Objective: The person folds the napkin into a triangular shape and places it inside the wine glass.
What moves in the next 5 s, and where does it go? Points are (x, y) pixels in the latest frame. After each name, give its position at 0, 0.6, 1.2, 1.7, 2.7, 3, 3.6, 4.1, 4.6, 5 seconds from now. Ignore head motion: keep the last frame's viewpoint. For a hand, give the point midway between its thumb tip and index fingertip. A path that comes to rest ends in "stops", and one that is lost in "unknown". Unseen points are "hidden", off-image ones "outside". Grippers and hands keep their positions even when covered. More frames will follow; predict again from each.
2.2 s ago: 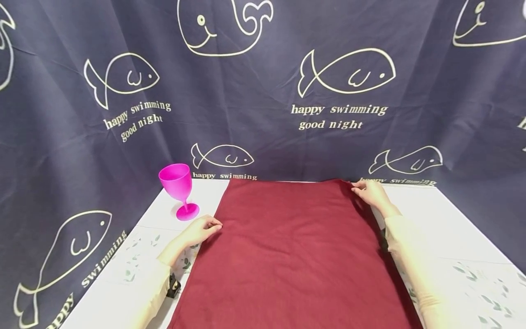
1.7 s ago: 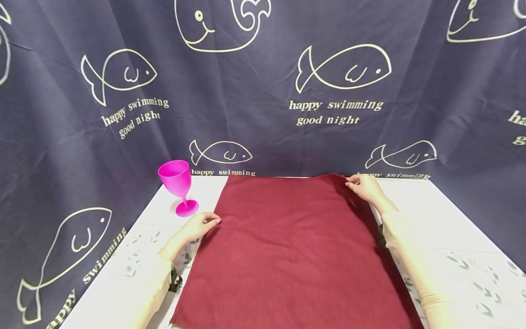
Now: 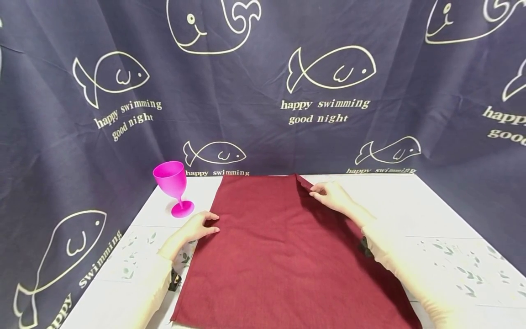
right hand: (316, 193) (306, 202) (301, 210) (295, 217) (289, 229) (287, 231) (285, 236) (284, 239) (284, 244) (294, 239)

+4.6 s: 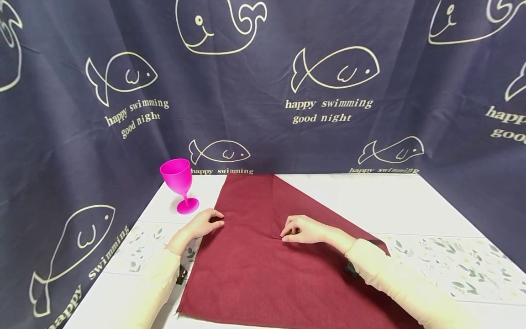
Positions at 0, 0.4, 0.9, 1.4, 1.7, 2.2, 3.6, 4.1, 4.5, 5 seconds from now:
dark red cloth napkin: (284, 251) (285, 252) (285, 252) (285, 252) (285, 252) (285, 252) (293, 247) stops
right hand: (287, 240) (297, 236) (313, 235) (326, 238) (330, 243) (346, 250) (356, 238) (357, 236) (362, 243) (360, 246)

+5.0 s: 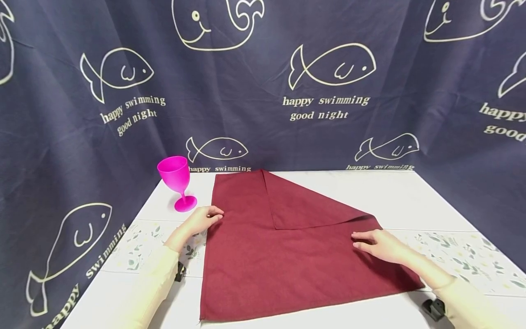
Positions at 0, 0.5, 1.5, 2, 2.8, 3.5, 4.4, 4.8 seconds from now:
dark red cloth napkin: (293, 242) (293, 239) (292, 238) (292, 237) (291, 232) (292, 231) (294, 230) (295, 228)
right hand: (358, 241) (356, 230) (352, 233) (353, 233) (350, 221) (349, 220) (345, 222) (345, 217)

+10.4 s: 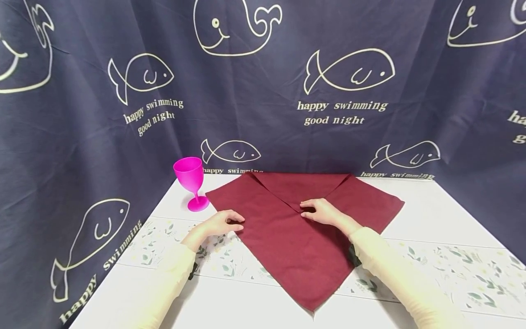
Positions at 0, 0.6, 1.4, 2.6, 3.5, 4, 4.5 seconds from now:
right hand: (307, 211) (307, 213) (308, 216) (306, 217) (306, 222) (308, 224) (309, 230)

